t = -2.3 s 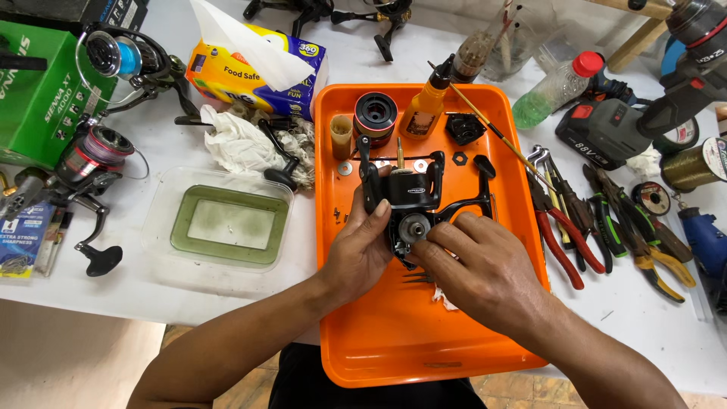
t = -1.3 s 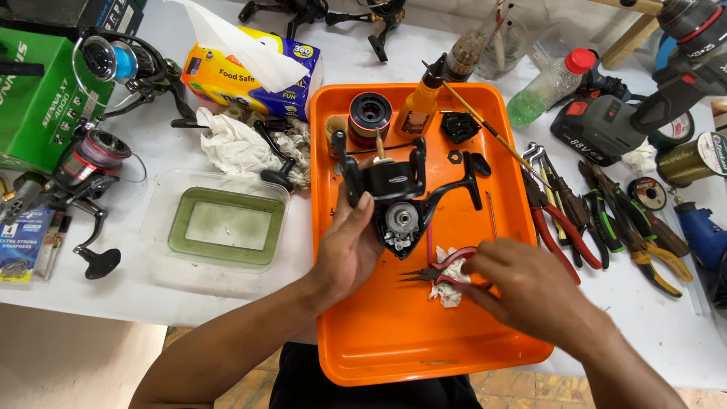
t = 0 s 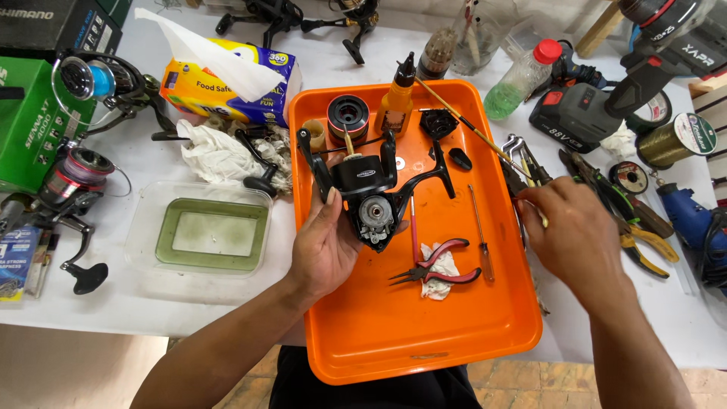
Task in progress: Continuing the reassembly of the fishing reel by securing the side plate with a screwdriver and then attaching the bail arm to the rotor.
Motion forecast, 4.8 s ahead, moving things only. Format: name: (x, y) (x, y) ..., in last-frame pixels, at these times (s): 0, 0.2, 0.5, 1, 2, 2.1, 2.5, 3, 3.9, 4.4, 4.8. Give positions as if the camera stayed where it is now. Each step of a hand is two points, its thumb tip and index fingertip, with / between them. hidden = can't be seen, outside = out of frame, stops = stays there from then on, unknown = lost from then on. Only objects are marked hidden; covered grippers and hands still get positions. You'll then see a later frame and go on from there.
black spinning reel with exposed gears: (368, 190) (366, 188) (360, 184) (352, 181) (294, 152) (286, 146) (297, 149) (305, 153) (341, 170) (350, 175) (351, 175)
small red-and-black needle-nose pliers: (433, 269) (433, 269) (433, 269) (433, 269) (433, 269) (431, 271) (408, 279) (387, 297) stops
small crumpled white tissue: (438, 274) (438, 274) (438, 274) (438, 274) (438, 274) (438, 274) (405, 292) (388, 307) stops
thin screwdriver with translucent orange handle: (482, 234) (482, 234) (482, 234) (482, 234) (482, 234) (482, 234) (482, 234) (481, 228) (451, 217) (412, 202) (389, 201)
left hand: (337, 197)/(343, 161) (335, 195)/(339, 157) (338, 204)/(338, 156) (339, 213)/(335, 157) (292, 204)/(269, 131) (290, 199)/(265, 128) (296, 206)/(268, 128) (302, 211)/(277, 134) (347, 224)/(306, 146) (358, 225)/(317, 148) (357, 226)/(319, 147)
right hand: (525, 212)/(523, 202) (555, 188)/(566, 199) (576, 184)/(581, 201) (578, 157)/(585, 167) (460, 283)/(457, 257) (448, 299)/(452, 265) (412, 308)/(422, 298) (476, 261)/(497, 266) (497, 237)/(490, 218) (465, 196)/(445, 189) (442, 194)/(424, 190)

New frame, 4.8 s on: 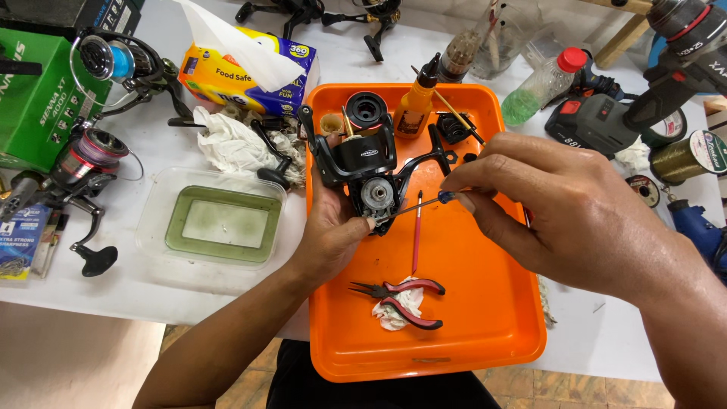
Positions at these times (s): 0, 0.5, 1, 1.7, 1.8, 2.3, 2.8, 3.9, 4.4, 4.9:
thin screwdriver with translucent orange handle: (438, 199) (434, 201) (426, 204) (417, 219) (416, 218) (418, 219) (415, 209) (468, 232) (466, 234) (485, 224)
left hand: (375, 224)/(340, 142) (374, 223)/(341, 144) (376, 223)/(342, 143) (375, 225)/(344, 147) (376, 226)/(342, 146) (377, 224)/(349, 150) (376, 224)/(346, 149) (382, 220)/(343, 158) (378, 225)/(337, 154) (378, 221)/(344, 153)
right hand: (473, 196)/(455, 190) (464, 200)/(450, 191) (446, 205)/(438, 196) (437, 223)/(439, 227) (436, 223)/(434, 221) (422, 237)/(475, 210) (417, 200)/(474, 199) (501, 239)/(509, 233) (498, 244)/(510, 231) (527, 229)/(523, 229)

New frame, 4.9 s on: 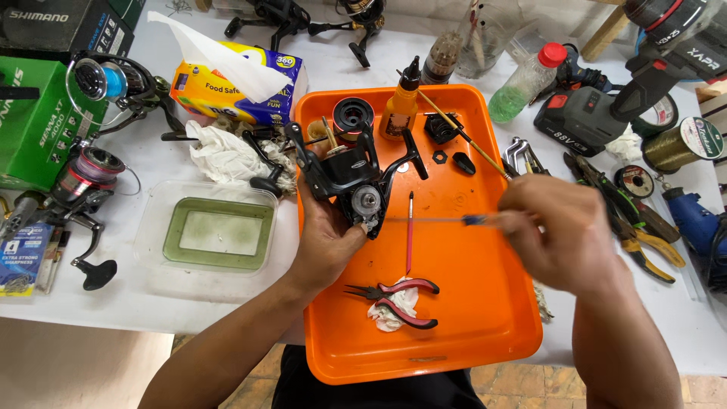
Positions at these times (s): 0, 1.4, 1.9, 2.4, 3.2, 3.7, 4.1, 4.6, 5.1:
black spinning reel with exposed gears: (357, 182) (357, 184) (366, 186) (371, 189) (373, 192) (375, 194) (370, 194) (372, 196) (374, 199)
thin screwdriver with translucent orange handle: (460, 220) (461, 265) stops
left hand: (367, 224)/(329, 158) (354, 229)/(325, 154) (362, 233)/(336, 161) (364, 237)/(342, 169) (366, 237)/(344, 170) (372, 243)/(352, 176) (377, 251)/(351, 178) (383, 252)/(360, 186) (381, 255)/(362, 188)
right hand: (506, 224)/(506, 225) (475, 189)/(481, 195) (452, 227)/(453, 223) (448, 238)/(441, 234) (427, 246)/(416, 244) (403, 250)/(415, 251) (391, 236)/(393, 238) (393, 241)/(395, 243) (391, 246)/(393, 248)

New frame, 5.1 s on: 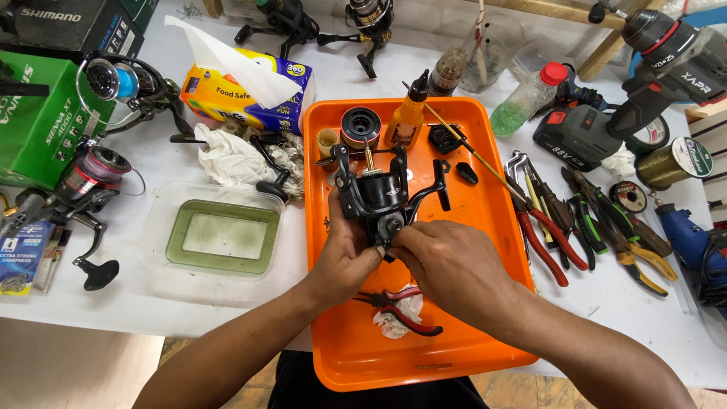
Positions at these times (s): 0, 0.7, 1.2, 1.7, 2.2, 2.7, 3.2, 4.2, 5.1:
black spinning reel with exposed gears: (382, 207) (390, 206) (390, 205) (390, 205) (391, 203) (379, 192) (358, 171) (362, 178) (368, 183)
left hand: (387, 262)/(371, 195) (389, 253)/(373, 189) (392, 254)/(376, 188) (394, 257)/(374, 190) (394, 254)/(374, 188) (383, 245)/(357, 170) (366, 225)/(328, 144) (369, 228)/(331, 149) (372, 232)/(339, 154)
right hand: (398, 253)/(399, 255) (402, 250)/(432, 259) (398, 251)/(427, 258) (399, 250)/(421, 261) (400, 248)/(422, 262) (454, 234)/(464, 260) (415, 246)/(426, 269) (506, 243)/(512, 230) (536, 210)/(543, 186)

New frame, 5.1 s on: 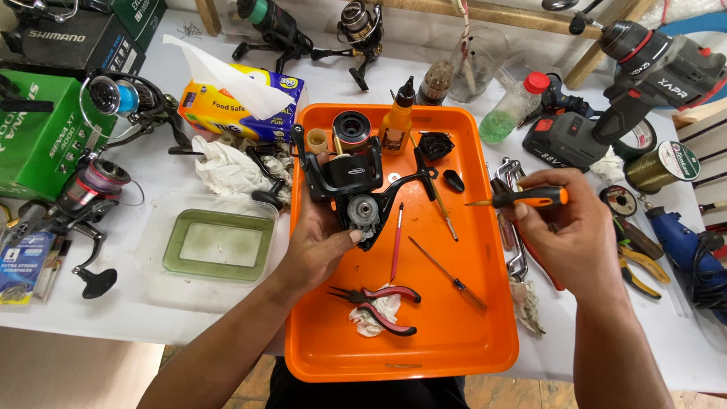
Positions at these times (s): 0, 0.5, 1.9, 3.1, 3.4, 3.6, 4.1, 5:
black spinning reel with exposed gears: (357, 189) (360, 191) (365, 196) (368, 199) stops
black-and-orange handled screwdriver: (520, 199) (409, 223) (407, 234) (408, 235) (408, 234) (407, 235) (409, 239) (410, 247)
left hand: (361, 236)/(329, 161) (362, 237)/(332, 164) (367, 243)/(339, 170) (371, 243)/(345, 173) (372, 243)/(342, 168) (372, 244)/(341, 171) stops
right hand: (521, 212)/(527, 189) (413, 235)/(416, 219) (413, 252)/(411, 231) (410, 250)/(410, 232) (409, 250)/(411, 233) (407, 252)/(410, 234) (397, 249)/(426, 236) (409, 253)/(420, 242)

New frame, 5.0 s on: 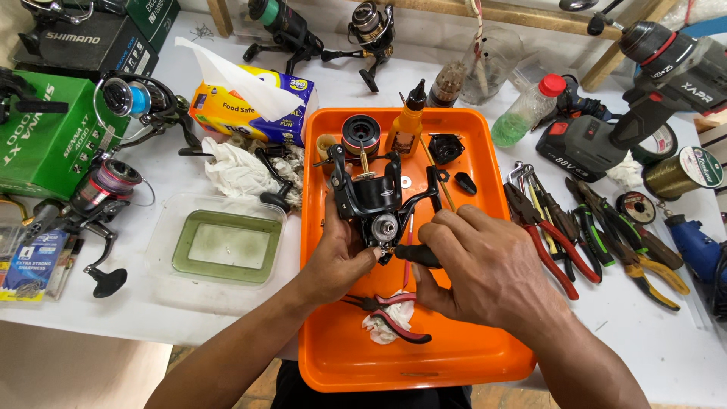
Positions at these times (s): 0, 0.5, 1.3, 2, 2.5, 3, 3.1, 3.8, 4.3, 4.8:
right hand: (418, 261)/(429, 249) (418, 254)/(443, 255) (420, 258)/(439, 233) (398, 277)/(463, 264) (411, 266)/(450, 256) (412, 265)/(445, 261) (406, 272)/(452, 263) (416, 268)/(428, 234) (428, 257)/(434, 237) (424, 257)/(432, 237)

